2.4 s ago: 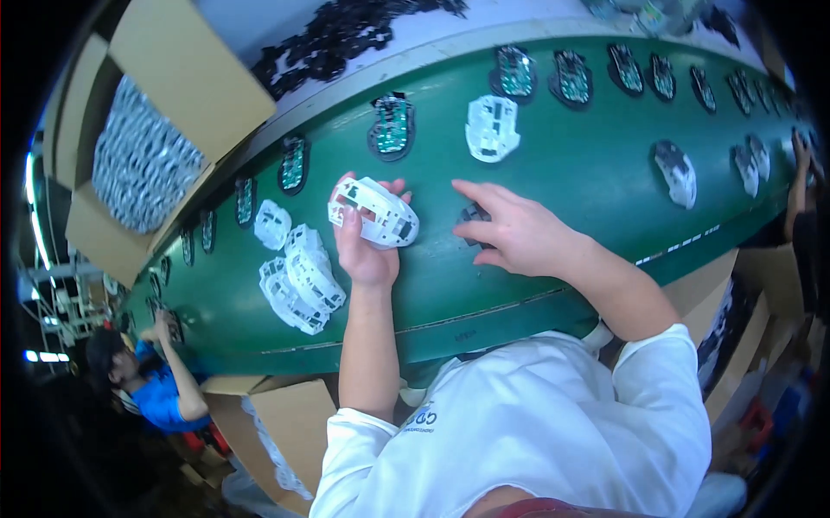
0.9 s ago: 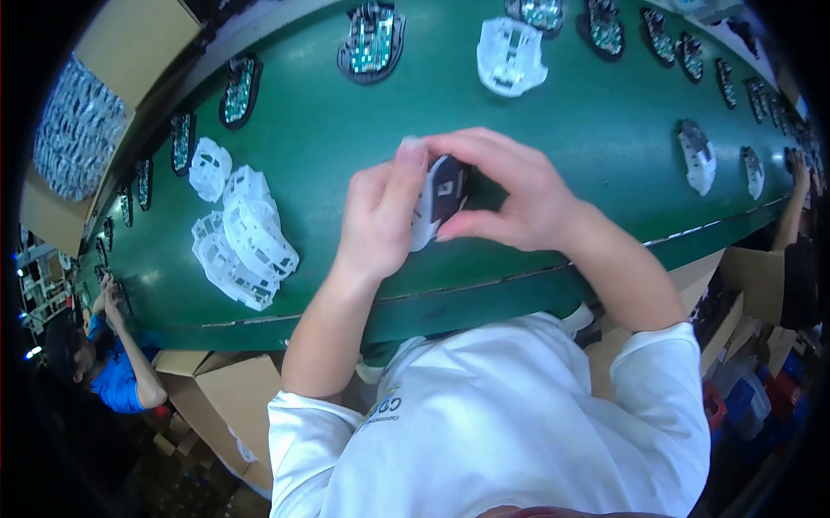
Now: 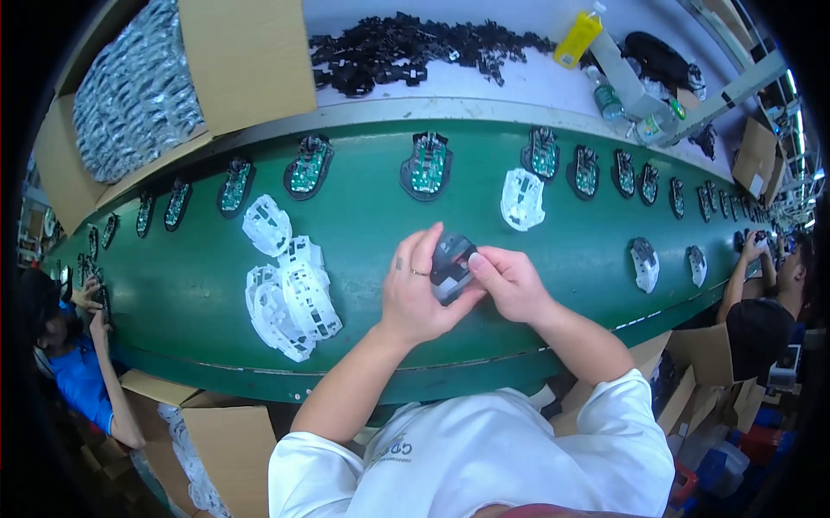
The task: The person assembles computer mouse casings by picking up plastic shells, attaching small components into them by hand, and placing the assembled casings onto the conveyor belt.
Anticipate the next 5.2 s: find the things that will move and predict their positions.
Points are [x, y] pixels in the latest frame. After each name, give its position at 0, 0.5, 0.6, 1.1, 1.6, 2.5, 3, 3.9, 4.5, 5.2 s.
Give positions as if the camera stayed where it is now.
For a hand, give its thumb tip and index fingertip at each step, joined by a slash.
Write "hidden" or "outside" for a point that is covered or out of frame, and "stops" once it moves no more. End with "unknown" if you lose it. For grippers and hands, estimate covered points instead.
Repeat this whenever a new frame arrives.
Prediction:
white plastic mouse shell: [451, 269] [441, 244] [436, 245] [434, 270] [450, 267] [447, 269] [429, 270] [416, 278] [428, 285] [650, 277]
black mouse button cover: [453, 256] [447, 228] [441, 230] [420, 235] hidden hidden hidden hidden hidden hidden
small black plastic insert: hidden [496, 63] [497, 64] [467, 234] [443, 256] [432, 254] [416, 267] [408, 271] [407, 270] hidden
left hand: [470, 284]/[436, 225] [466, 259]/[415, 205] [463, 259]/[405, 204] [428, 267]/[418, 224] [436, 276]/[422, 214] [438, 286]/[426, 222] [395, 252]/[420, 221] [391, 262]/[411, 223] [378, 273]/[389, 230] [417, 319]/[415, 278]
right hand: [477, 253]/[458, 260] [496, 77]/[499, 64] [501, 76]/[503, 68] [470, 220]/[468, 202] [462, 260]/[461, 249] [437, 261]/[440, 257] [441, 275]/[448, 230] [414, 287]/[411, 247] [412, 266]/[409, 244] [588, 258]/[628, 223]

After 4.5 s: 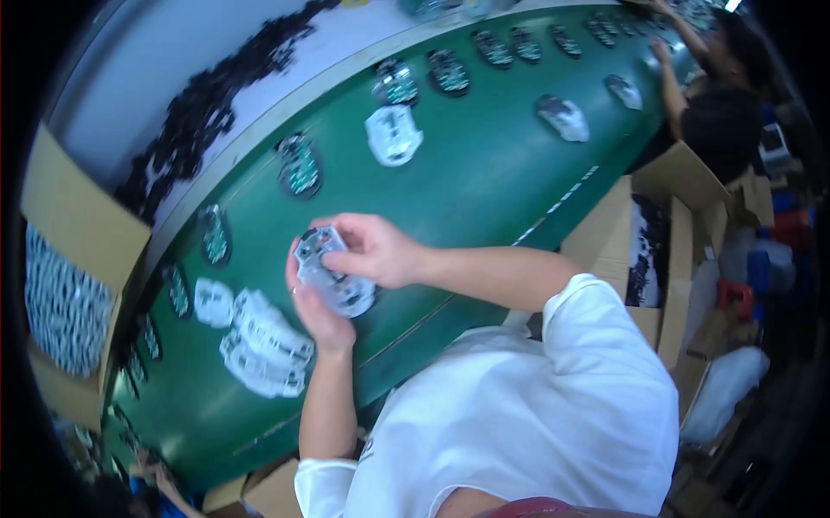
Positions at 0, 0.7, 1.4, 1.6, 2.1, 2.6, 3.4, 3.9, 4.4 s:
white plastic mouse shell: [335, 272] [575, 137] stops
white plastic mouse shell: [393, 135] [393, 135] [443, 108] [408, 151] [408, 193] [339, 220] [298, 251] [314, 234] [390, 225]
white plastic mouse shell: [214, 302] [214, 302] [214, 302] [214, 302] [215, 281] [230, 340] stops
stack of white mouse shells: [265, 344] [265, 344] [185, 369] [178, 373] [185, 390] stops
small black plastic insert: hidden hidden hidden hidden hidden hidden [292, 50] [335, 61] [420, 170]
left hand: [301, 285]/[298, 242] [358, 302]/[328, 271] [198, 379]/[171, 357] [171, 365]/[136, 355] [248, 298]/[241, 283] [289, 272]/[268, 231] [313, 246]/[282, 216] [312, 228]/[291, 197] [406, 234]/[355, 189]
right hand: [332, 260]/[321, 242] [493, 153]/[509, 98] [441, 129]/[443, 110] [426, 155]/[420, 137] [428, 198]/[406, 158] [342, 246]/[332, 200] [306, 57]/[307, 57] [346, 72]/[328, 58] [428, 160]/[415, 148]

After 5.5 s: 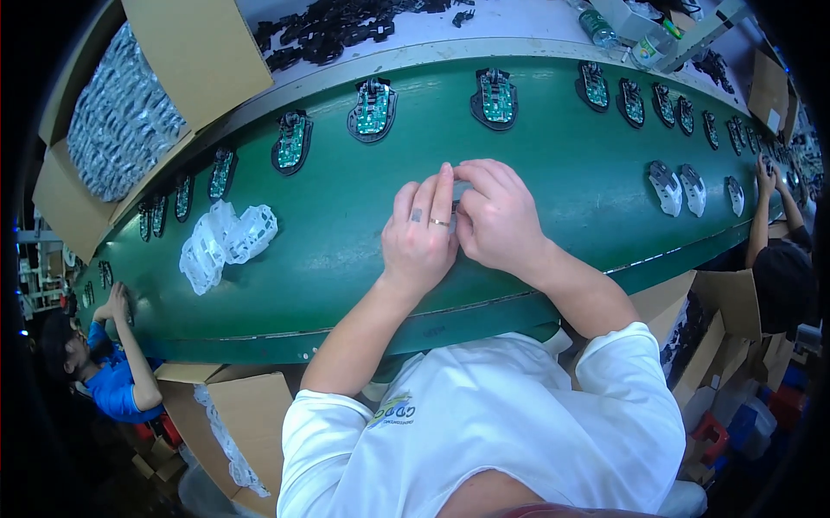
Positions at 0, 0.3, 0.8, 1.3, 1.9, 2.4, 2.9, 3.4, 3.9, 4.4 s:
white plastic mouse shell: [458, 201] [459, 204] [445, 182] [442, 191] [441, 193] [430, 196] [422, 193] [407, 193] [354, 173] [415, 182]
small black plastic insert: hidden hidden [439, 183] [440, 185] [438, 186] [429, 189] [423, 189] [411, 186] hidden hidden
left hand: [444, 217]/[447, 167] [447, 222]/[449, 168] [453, 207]/[401, 150] [435, 208]/[428, 177] [431, 206]/[431, 179] [421, 208]/[423, 185] [414, 209]/[413, 179] [415, 207]/[367, 165] [374, 178]/[355, 156] [424, 207]/[401, 166]
right hand: [465, 210]/[467, 202] [468, 204]/[469, 199] [450, 200]/[468, 144] [448, 198]/[438, 167] [446, 200]/[431, 169] [439, 207]/[427, 172] [433, 209]/[426, 171] [423, 206]/[420, 160] [412, 190]/[397, 141] [350, 54]/[341, 45]

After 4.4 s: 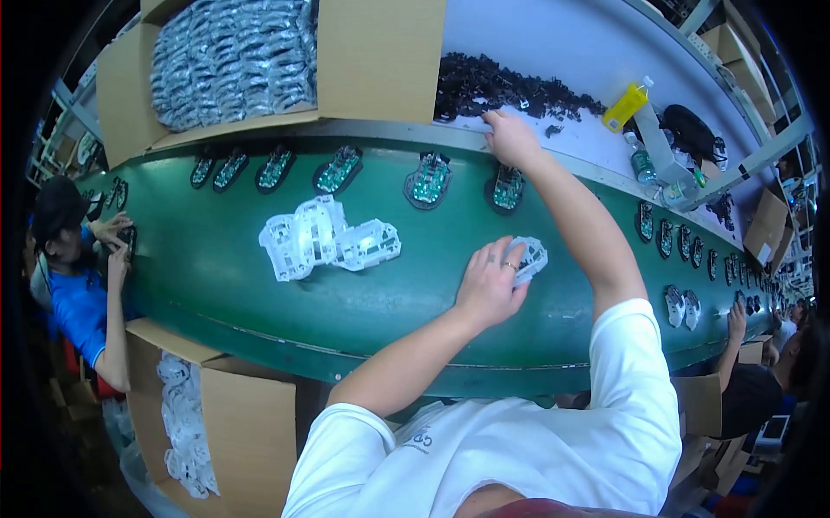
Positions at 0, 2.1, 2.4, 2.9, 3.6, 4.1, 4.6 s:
white plastic mouse shell: [524, 260] [551, 266] [546, 268] [532, 269] [521, 265] [519, 257] [509, 248]
black mouse button cover: hidden [555, 264] [545, 269] [533, 268] [515, 262] [512, 252] [508, 245]
left hand: [521, 282]/[520, 245] [510, 289]/[501, 251] [497, 271]/[499, 267] [490, 267]/[489, 274] [489, 242]/[488, 266] [486, 250]/[483, 247] [498, 286]/[483, 231]
right hand: [494, 133]/[486, 120] [520, 296]/[533, 254] [511, 299]/[525, 241] [501, 296]/[507, 260] [506, 269]/[491, 276] [514, 256]/[493, 265] [514, 260]/[489, 260]

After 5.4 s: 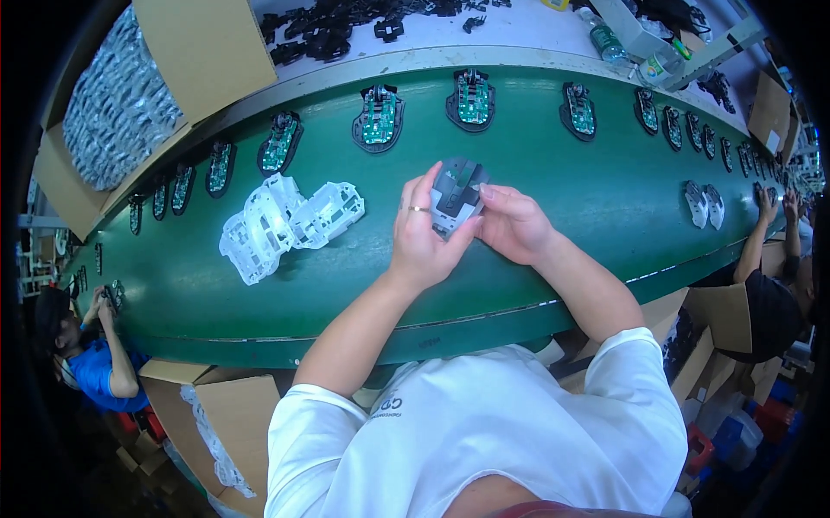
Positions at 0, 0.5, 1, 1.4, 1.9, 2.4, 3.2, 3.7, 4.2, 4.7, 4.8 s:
white plastic mouse shell: [455, 199] [447, 200] [578, 196] [590, 205] stops
white plastic mouse shell: [328, 214] [328, 214] [328, 214] [328, 214] [364, 196] [398, 188] [407, 207] [409, 223] [415, 235] [402, 237] [401, 239]
black mouse button cover: [459, 186] [453, 187] [575, 178] [583, 181] [594, 184] stops
black mouse button cover: hidden hidden hidden hidden hidden [458, 174] [458, 189] [420, 220] [429, 227] [412, 232] [414, 238]
left hand: [476, 221]/[438, 163] [467, 229]/[430, 171] [359, 246]/[423, 219] unknown
right hand: [484, 183]/[451, 190] [476, 189]/[458, 180] [594, 173]/[588, 162] [485, 113]/[485, 97] [411, 33]/[416, 31] [472, 177]/[467, 151] [452, 223]/[464, 160] [428, 252]/[428, 201] [419, 260]/[420, 201] [418, 242]/[407, 211] [415, 247]/[405, 222]

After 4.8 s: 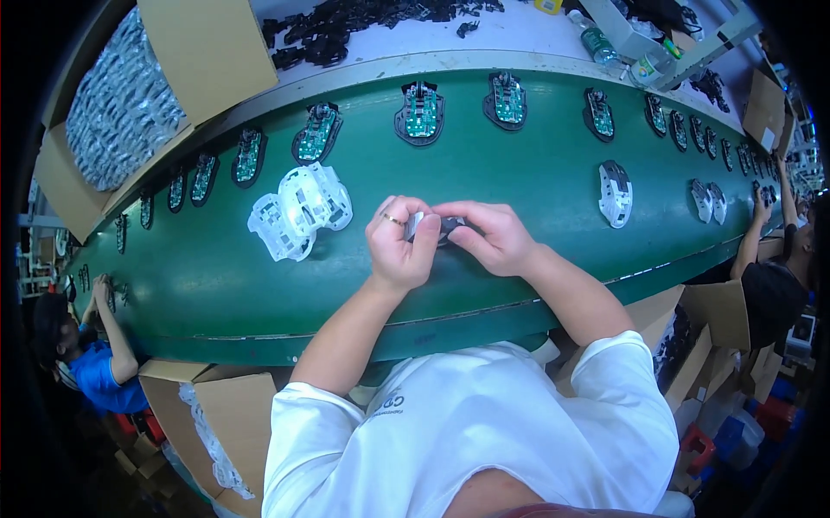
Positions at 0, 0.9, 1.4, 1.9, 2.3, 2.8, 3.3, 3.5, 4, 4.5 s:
white plastic mouse shell: [434, 229] [443, 193] [421, 185] [404, 187] [409, 195] [406, 201] [407, 207] [405, 206] [413, 214] [558, 166]
black mouse button cover: [447, 228] [450, 180] [414, 161] hidden hidden hidden hidden hidden hidden [547, 152]
small black plastic insert: [467, 28] [467, 28] [452, 25] [373, 196] [373, 198] [389, 208] [392, 202] [391, 198] [396, 215] hidden
left hand: [434, 219]/[429, 213] [456, 206]/[429, 164] [407, 178]/[392, 151] [357, 166]/[405, 151] [370, 170]/[414, 163] [368, 180]/[410, 164] [373, 188]/[401, 166] [376, 190]/[395, 163] [389, 206]/[387, 165] [351, 199]/[327, 155]
right hand: [449, 237]/[437, 212] [484, 27]/[486, 27] [475, 31]/[479, 31] [419, 186]/[410, 181] [408, 191]/[402, 186] [414, 213]/[421, 158] [405, 212]/[407, 178] [403, 212]/[405, 179] [415, 194]/[413, 172] [565, 171]/[559, 142]

